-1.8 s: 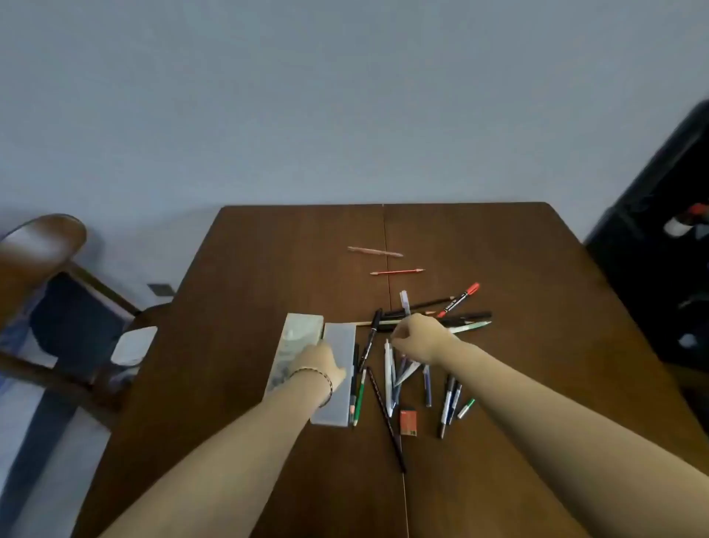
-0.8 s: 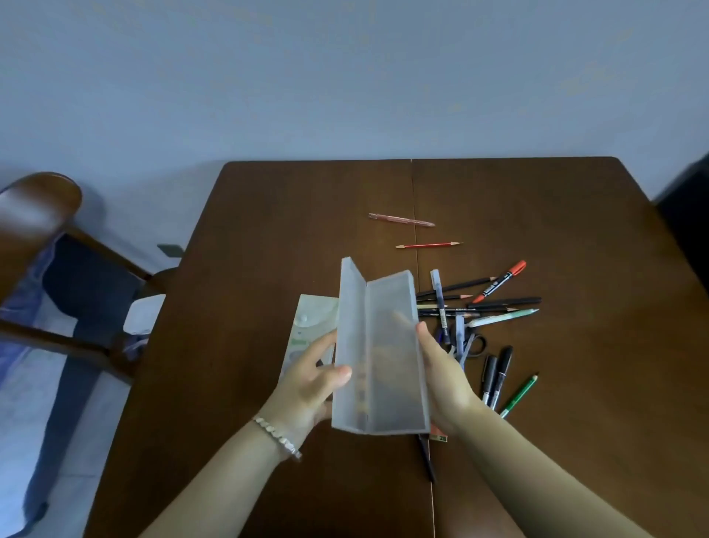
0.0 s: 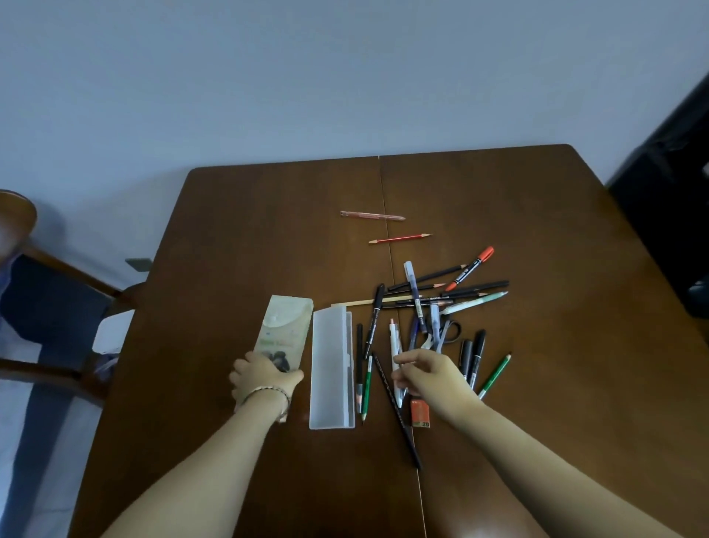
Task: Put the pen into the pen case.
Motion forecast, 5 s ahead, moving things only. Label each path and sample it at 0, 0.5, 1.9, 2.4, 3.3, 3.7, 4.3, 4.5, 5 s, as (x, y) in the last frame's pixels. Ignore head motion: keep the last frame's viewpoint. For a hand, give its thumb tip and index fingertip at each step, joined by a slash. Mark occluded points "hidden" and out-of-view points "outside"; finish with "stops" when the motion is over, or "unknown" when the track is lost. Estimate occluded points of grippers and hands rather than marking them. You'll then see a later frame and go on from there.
pale green printed pen case: (279, 349) (372, 373) (351, 409) (354, 416) (303, 422) (300, 423) (332, 434) (350, 455) (342, 427)
green pencil with white end: (494, 377) (494, 377) (485, 396) (493, 392) (515, 381) stops
pair of black and silver pens: (471, 359) (471, 359) (471, 359) (475, 375) (318, 366) (322, 371) (359, 403) (362, 396) (371, 378)
white pen and dark blue pen bunch: (399, 349) (399, 349) (399, 349) (399, 349) (399, 349) (403, 356) (377, 378) (363, 431) (344, 376)
gel pen with frosted cap: (435, 327) (435, 327) (435, 327) (435, 327) (435, 327) (435, 327) (435, 327) (435, 327) (473, 347)
left hand: (300, 369)/(253, 359) (361, 416)/(344, 352) (330, 358)/(328, 384) (338, 360)/(340, 378) (278, 368)/(280, 376) (278, 369)/(279, 382) (318, 371)/(322, 396) (340, 380)/(341, 411) (316, 367)/(329, 393)
right hand: (406, 363)/(391, 358) (393, 355)/(414, 299) (496, 369)/(497, 359) (460, 358)/(464, 373) (399, 378)/(411, 380) (391, 377)/(420, 356) (393, 392)/(375, 356) (377, 439)/(350, 413) (468, 368)/(479, 358)

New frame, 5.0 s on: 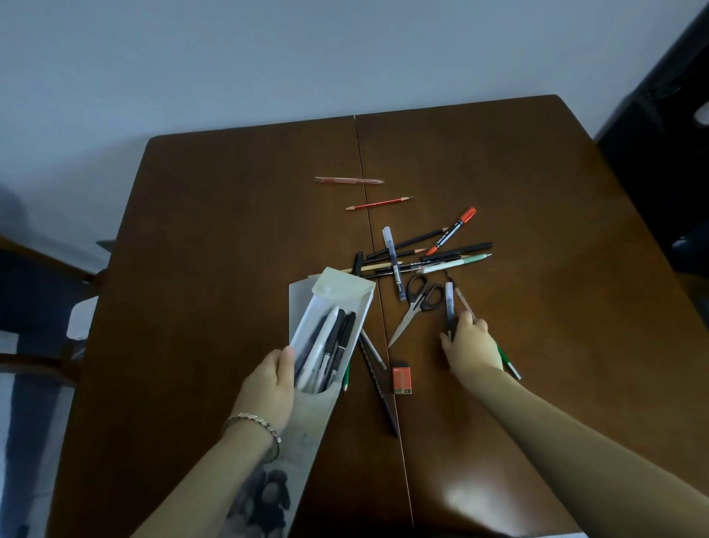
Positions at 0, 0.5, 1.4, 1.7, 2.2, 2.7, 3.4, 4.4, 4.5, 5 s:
pale green printed pen case: (310, 399) (336, 388) (323, 372) (324, 383) (310, 381) (309, 391) (326, 391) (312, 304) (313, 305) (323, 353)
black-handled scissors: (414, 307) (414, 307) (414, 307) (414, 307) (407, 308) (423, 316) (335, 339) hidden hidden hidden
pair of black and silver pens: (340, 348) (345, 336) (354, 316) (356, 328) (340, 324) (341, 333) hidden hidden hidden hidden
white pen and dark blue pen bunch: (317, 347) (343, 332) (331, 319) (333, 332) (317, 331) (316, 340) hidden (319, 255) (320, 256) hidden
gel pen with frosted cap: (451, 311) (363, 317) (354, 309) (355, 324) (333, 321) (333, 335) hidden (328, 219) (329, 221) hidden
gel pen with frosted cap: (393, 263) (393, 263) (393, 263) (393, 263) (393, 263) (393, 263) (393, 263) (408, 212) (419, 217) (372, 291)
white and mint green pen: (455, 263) (455, 263) (455, 263) (455, 263) (455, 263) (455, 263) (455, 263) (417, 222) (414, 219) (334, 298)
left hand: (287, 340)/(301, 366) (318, 329)/(323, 352) (301, 313)/(307, 333) (303, 325)/(308, 345) (284, 324)/(294, 352) (284, 335)/(291, 368) (302, 333)/(310, 354) (289, 258)/(297, 282) (289, 258)/(297, 283) (303, 296)/(315, 325)
right hand: (448, 333)/(459, 323) (353, 332)/(372, 307) (459, 301)/(462, 291) (389, 308)/(379, 294) (414, 303)/(400, 279) (420, 315)/(424, 305) (341, 313)/(352, 316) (410, 230)/(413, 219) (426, 229)/(429, 216) (352, 304)/(340, 288)

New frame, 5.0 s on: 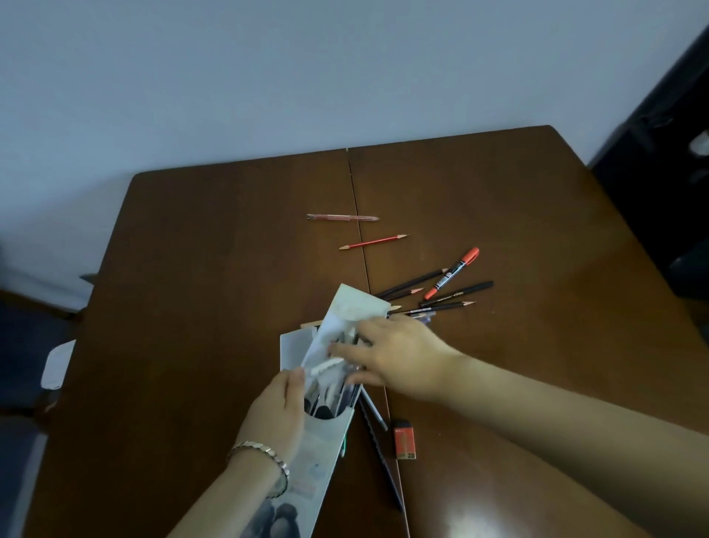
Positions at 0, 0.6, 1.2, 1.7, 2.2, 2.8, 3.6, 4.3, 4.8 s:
pale green printed pen case: (319, 426) (344, 428) (351, 427) (351, 424) (355, 429) (339, 410) (332, 428) (334, 383) (320, 380)
thick black marker: (459, 293) (459, 293) (459, 293) (459, 293) (459, 293) (459, 293) (459, 293) (459, 293) (490, 264)
gel pen with frosted cap: (371, 349) (378, 363) hidden hidden hidden (387, 329) (381, 329) (357, 311) (342, 309)
white and mint green pen: (330, 364) (352, 388) (355, 379) (363, 341) (355, 347) (345, 327) (345, 343) (332, 305) (317, 304)
left hand: (296, 359)/(310, 392) (320, 357)/(332, 385) (330, 353)/(342, 376) (326, 351)/(332, 380) (333, 360)/(342, 394) (315, 340)/(323, 369) (309, 352)/(319, 388) (307, 325)/(319, 356) (292, 324)/(307, 350)
right hand: (351, 370)/(336, 348) (359, 385)/(337, 357) (362, 374)/(344, 360) (384, 378)/(362, 371) (376, 380)/(357, 375) (393, 337)/(364, 331) (375, 362)/(356, 371) (421, 279)/(415, 272) (461, 281)/(432, 265)

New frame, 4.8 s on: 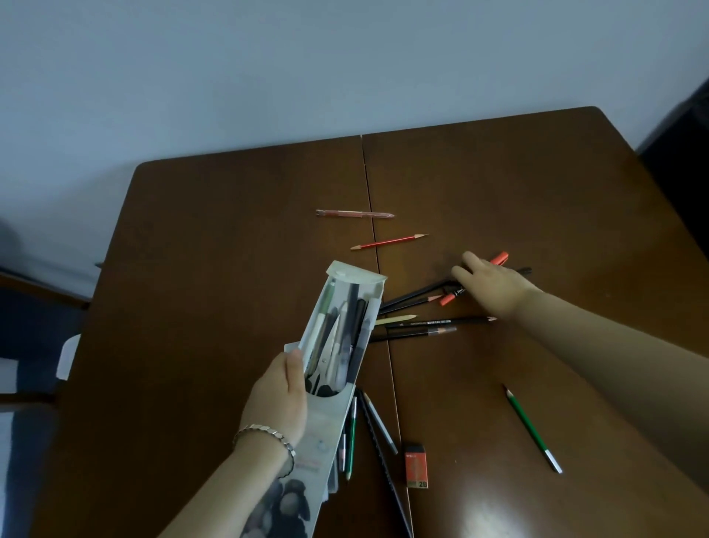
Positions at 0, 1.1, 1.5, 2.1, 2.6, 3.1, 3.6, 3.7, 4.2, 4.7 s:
pale green printed pen case: (322, 406) (330, 516) (336, 513) (289, 344) (279, 321) (308, 434) (283, 536) (278, 537) outside (244, 518)
pink pen: (354, 214) (354, 214) (354, 214) (348, 214) (374, 189) (351, 343) (312, 408) (301, 405) (260, 438) (272, 420)
red-capped marker: (474, 278) (334, 447) (344, 445) (274, 269) (266, 248) (301, 342) (277, 436) (263, 440) (219, 461) (236, 426)
thick black marker: (518, 273) outside outside (262, 270) (252, 245) (280, 387) outside outside outside (202, 494)
left hand: (292, 341)/(308, 371) (302, 417)/(317, 464) (307, 415)/(325, 449) (276, 285)/(274, 314) (262, 267)/(268, 297) (287, 356)/(297, 379) (258, 428)/(268, 449) (246, 435)/(258, 456) (208, 464)/(221, 504) (221, 439)/(234, 469)
right hand: (483, 290)/(451, 270) (331, 383)/(361, 312) (349, 369)/(368, 345) (370, 223)/(362, 211) (355, 202)/(354, 196) (330, 349)/(349, 299) (313, 408)/(312, 345) (333, 397)/(329, 351) (340, 431)/(350, 427) (351, 362)/(366, 342)

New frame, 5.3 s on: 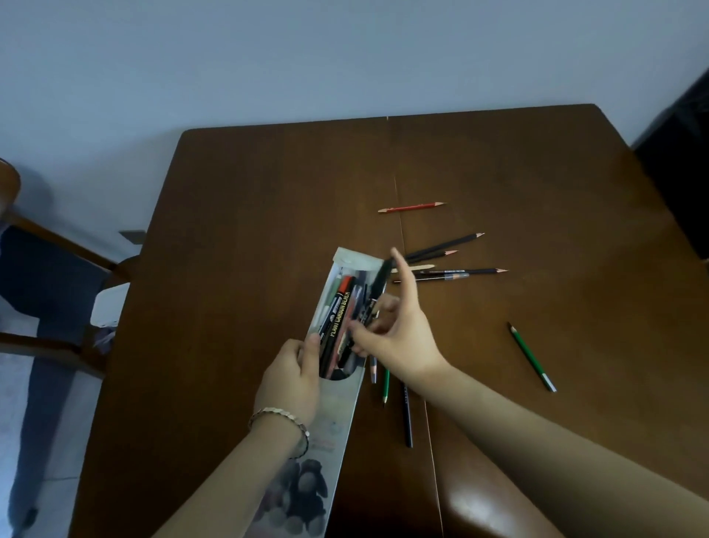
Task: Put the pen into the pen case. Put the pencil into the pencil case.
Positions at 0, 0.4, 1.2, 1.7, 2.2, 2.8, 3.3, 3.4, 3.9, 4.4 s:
translucent plastic pencil case: (341, 291) (341, 291) (341, 291) (341, 291) (342, 338) (318, 378) (353, 366) (372, 367) (366, 359) (365, 359)
pale green printed pen case: (330, 392) (334, 386) (325, 399) (262, 404) (260, 395) stops
pink pen: (342, 336) (344, 328) (331, 332) (263, 347) hidden hidden hidden hidden hidden hidden
red-capped marker: (335, 308) (337, 297) (322, 317) (254, 335) (253, 343) stops
slim black marker: (367, 311) (367, 295) (345, 331) hidden hidden hidden hidden hidden hidden hidden
bunch of black and green pencils: (389, 385) (389, 385) (389, 385) (389, 385) (391, 359) (371, 340) (373, 337) (383, 335) (360, 344) (356, 350)
short white pencil: (406, 351) (406, 351) (406, 351) (406, 351) (417, 340) (409, 329) stops
left hand: (312, 327)/(317, 353) (314, 314)/(319, 345) (303, 328)/(311, 359) (240, 352)/(240, 372) (357, 372)/(314, 343) (323, 399)/(305, 386) (368, 391)/(338, 378) (375, 392)/(354, 376) (364, 376)/(368, 375) (367, 378)/(358, 372)
right hand: (348, 326)/(390, 243) (357, 304)/(369, 234) (343, 326)/(345, 253) (413, 327)/(401, 316) (407, 374)/(402, 354) (374, 363)/(386, 348) (361, 340)/(356, 326) (372, 339)/(369, 326) (358, 376)/(353, 343) (359, 399)/(361, 381)

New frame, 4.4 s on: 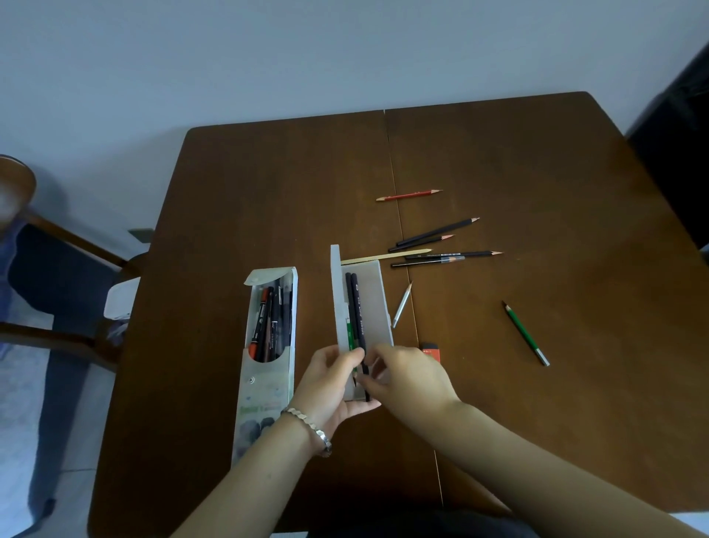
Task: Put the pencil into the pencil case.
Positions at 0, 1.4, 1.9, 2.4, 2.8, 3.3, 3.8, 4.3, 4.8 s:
translucent plastic pencil case: (361, 323) (379, 342) (385, 336) (384, 332) (386, 323) (340, 295) (343, 286) (361, 300) (342, 270)
green pencil with white end: (525, 334) (525, 334) (525, 334) (509, 322) (405, 315) (355, 291) (355, 278) (354, 266) (354, 255)
eraser in orange sleeve: (431, 352) (387, 302) (395, 288) (390, 289) (392, 280) (337, 255) (342, 249) (365, 256) (340, 231)
bunch of black and green pencils: (356, 327) (374, 337) (382, 332) (381, 329) (383, 319) (336, 294) (340, 286) (353, 280) (337, 272)
pair of black pencils: (444, 258) (444, 258) (444, 258) (444, 258) (444, 258) (444, 258) (422, 269) (368, 285) (342, 262)
left hand: (365, 348)/(358, 344) (383, 371)/(362, 362) (390, 365)/(370, 353) (389, 355)/(369, 350) (393, 348)/(375, 345) (350, 320)/(341, 318) (353, 310)/(339, 307) (370, 327)/(357, 322) (347, 296)/(335, 293)
right hand: (358, 367)/(361, 352) (383, 314)/(386, 283) (395, 300)/(398, 282) (506, 337)/(517, 326) (393, 332)/(390, 329) (407, 292)/(415, 281) (436, 281)/(432, 270) (358, 288)/(360, 271) (409, 244)/(399, 231)

